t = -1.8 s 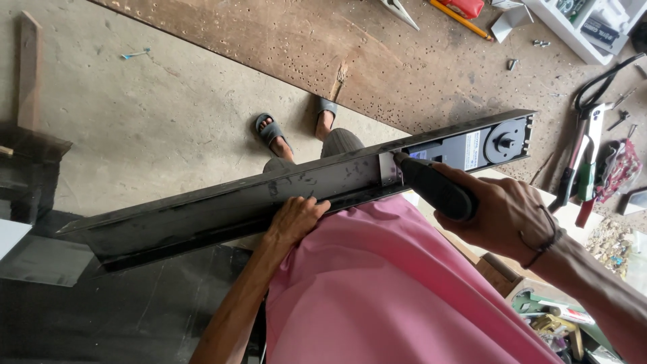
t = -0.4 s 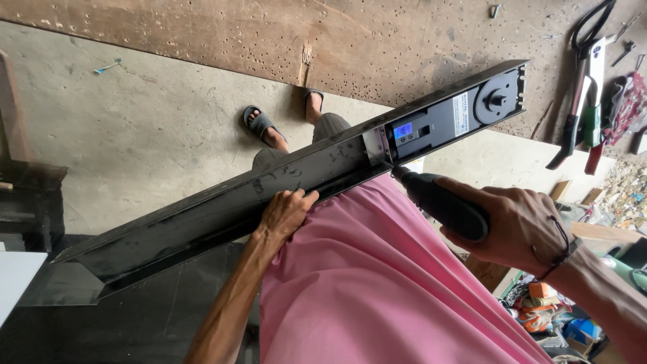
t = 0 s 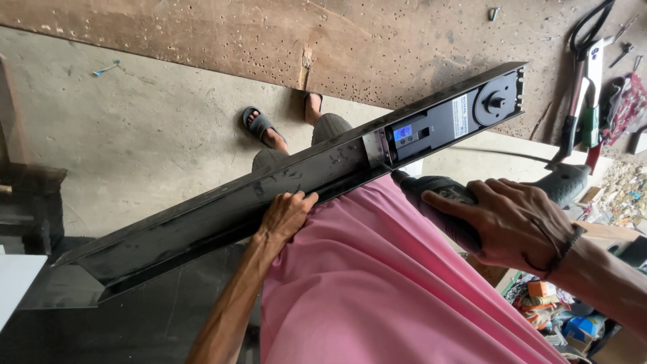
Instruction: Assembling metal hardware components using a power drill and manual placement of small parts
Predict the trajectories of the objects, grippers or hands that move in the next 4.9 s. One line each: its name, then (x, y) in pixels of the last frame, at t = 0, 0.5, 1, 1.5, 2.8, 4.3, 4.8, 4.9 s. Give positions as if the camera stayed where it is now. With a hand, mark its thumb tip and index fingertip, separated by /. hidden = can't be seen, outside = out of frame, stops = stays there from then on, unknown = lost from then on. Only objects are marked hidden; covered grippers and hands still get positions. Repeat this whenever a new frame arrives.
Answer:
long black metal channel with door closer: (298, 184) (296, 182) (296, 185) (295, 183) (308, 172) (294, 181) stops
dark teal corded power drill: (447, 207) (444, 210) (428, 201) (425, 196) (466, 202) (424, 156) (426, 158) (421, 157)
left hand: (300, 200)/(308, 204) (301, 198)/(307, 204) (304, 200)/(310, 200) (304, 200)/(309, 202) (308, 201)/(304, 202) (309, 196)/(309, 203) (313, 201)/(309, 203) (313, 202)/(310, 202)
right hand: (452, 227)/(427, 191) (460, 220)/(413, 201) (434, 216)/(410, 176) (436, 218)/(408, 167) (470, 236)/(469, 173) (432, 191)/(421, 130) stops

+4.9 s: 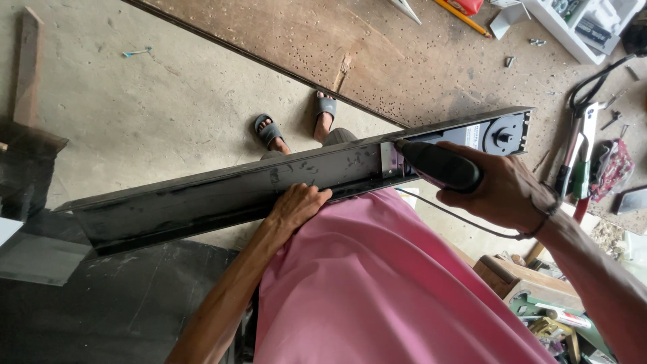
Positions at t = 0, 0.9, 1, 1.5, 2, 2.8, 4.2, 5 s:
long black metal channel with door closer: (306, 180) (310, 177) (316, 175) (334, 171) (326, 162) (335, 82) (356, 63) (411, 62)
dark teal corded power drill: (440, 166) (475, 209) (477, 220) (461, 224) (519, 245) (540, 154) (545, 143) (545, 143)
left hand: (322, 202)/(319, 203) (318, 201)/(317, 202) (315, 200)/(317, 201) (313, 196)/(313, 202) (304, 185)/(309, 189) (282, 102)/(295, 98) (326, 97)/(334, 97) (568, 11)/(560, 9)
right hand: (442, 198)/(440, 143) (484, 242)/(486, 179) (489, 250)/(488, 189) (475, 251)/(475, 194) (530, 281)/(539, 216) (515, 178)/(554, 144) (432, 126)/(470, 64) (578, 20)/(581, 14)

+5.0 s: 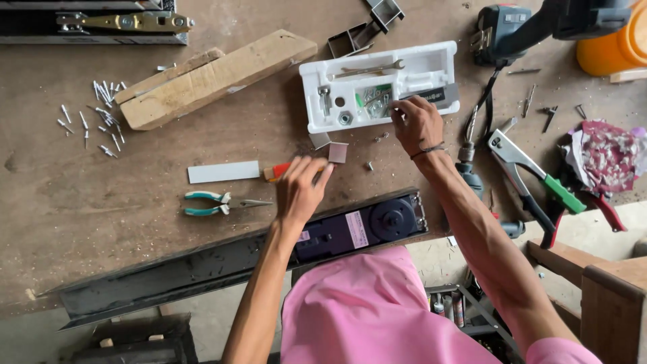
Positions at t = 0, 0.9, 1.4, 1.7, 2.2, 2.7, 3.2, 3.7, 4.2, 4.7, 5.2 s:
small silver screw: hidden hidden (390, 93) (415, 97) (421, 124) (419, 136) (415, 149) (403, 140) (400, 152) (403, 166) (402, 179)
left hand: (332, 167)/(327, 167) (358, 93)/(359, 91) (364, 96)/(365, 96) (369, 94)/(370, 98) (367, 95)/(367, 97) (348, 86)/(355, 85) (380, 144)/(383, 140) (394, 140)/(395, 138) (399, 155)/(403, 147) (400, 168)/(409, 164) (402, 182)/(408, 177)
right hand: (394, 110)/(391, 107) (377, 96)/(378, 90) (383, 89)/(381, 85) (414, 99)/(417, 93) (418, 129)/(424, 122) (418, 140)/(423, 134) (415, 152)/(416, 145) (405, 143)/(404, 138) (403, 152)/(403, 148) (401, 168)/(399, 167) (397, 180)/(396, 187)

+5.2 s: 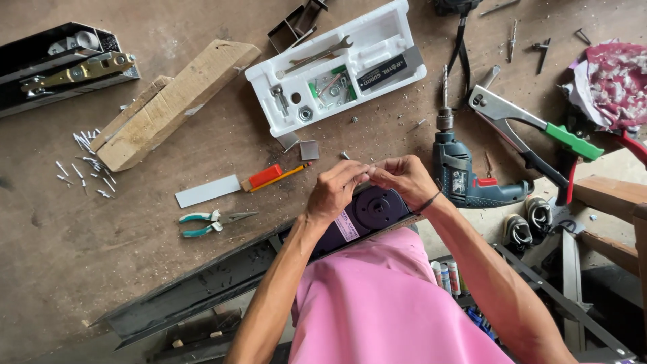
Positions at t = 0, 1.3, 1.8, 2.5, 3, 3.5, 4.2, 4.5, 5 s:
small silver screw: (369, 170) (327, 166) (349, 180) (352, 175) (373, 147) stops
small silver screw: (354, 119) (354, 119) (354, 119) (354, 119) (354, 119) (353, 136) (346, 169) (345, 175) hidden
left hand: (367, 174)/(372, 168) (317, 168)/(320, 160) (335, 183)/(341, 178) (342, 178)/(347, 174) (332, 140)/(339, 134) (349, 142)/(347, 131) (344, 173)/(342, 166) (350, 182)/(348, 170) (320, 140)/(322, 134)
right hand: (366, 171)/(368, 177) (320, 175)/(324, 169) (338, 190)/(343, 179) (344, 177)/(353, 179) (365, 131)/(364, 127) (355, 137)/(354, 130) (350, 172)/(345, 157) (349, 177)/(347, 161) (361, 135)/(359, 131)

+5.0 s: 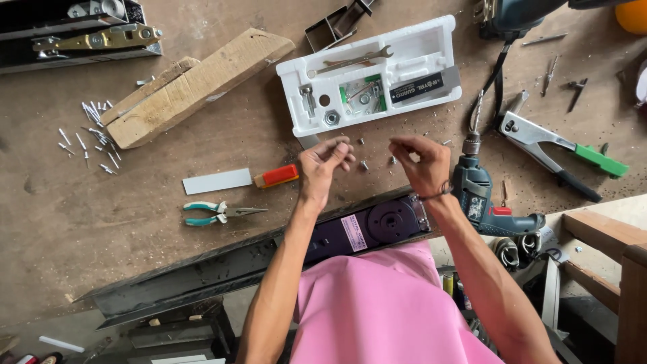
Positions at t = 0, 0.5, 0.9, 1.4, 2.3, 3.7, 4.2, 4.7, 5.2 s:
small silver screw: hidden hidden hidden hidden hidden (388, 160) (366, 200) (343, 248) (296, 277)
left hand: (346, 146)/(348, 141) (351, 114)/(352, 108) (354, 108)/(360, 97) (332, 122)/(337, 116) (354, 86)/(349, 95) (385, 158)/(386, 148) (368, 202)/(364, 190) (344, 246)/(339, 243) (301, 273)/(297, 275)
right hand: (388, 147)/(388, 143) (394, 131)/(394, 119) (400, 143)/(401, 134) (420, 150)/(423, 141) (424, 160)/(426, 154) (392, 153)/(393, 147) (369, 203)/(367, 199) (342, 262)/(342, 254) (295, 288)/(297, 284)

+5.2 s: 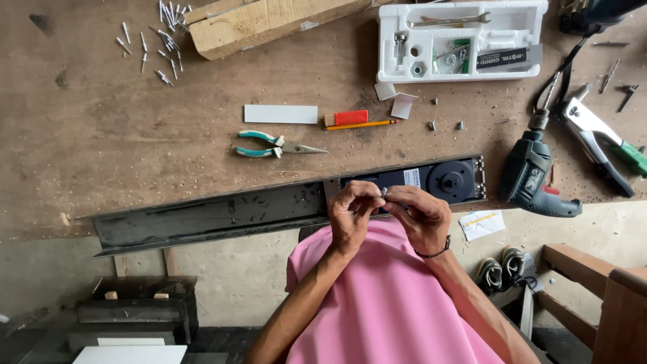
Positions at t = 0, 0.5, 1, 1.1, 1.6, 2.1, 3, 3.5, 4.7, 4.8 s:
small silver screw: (384, 193) (382, 193) (386, 198) hidden hidden hidden (400, 192) (470, 158) (451, 165) (454, 166)
left hand: (385, 194)/(381, 194) (381, 200)/(379, 197) (389, 203)/(387, 195) (392, 208)/(395, 201) (371, 194)/(381, 196) (363, 200)/(373, 202) (394, 189)/(395, 184) (375, 152)/(381, 143) (394, 127)/(393, 128) (397, 125)/(396, 127)
right hand: (382, 203)/(386, 198) (380, 197)/(385, 202) (388, 203)/(393, 205) (391, 203)/(394, 203) (385, 185)/(379, 176) (372, 191)/(371, 192) (408, 196)/(406, 189) (471, 165)/(473, 158) (456, 168)/(454, 162) (458, 168)/(457, 162)

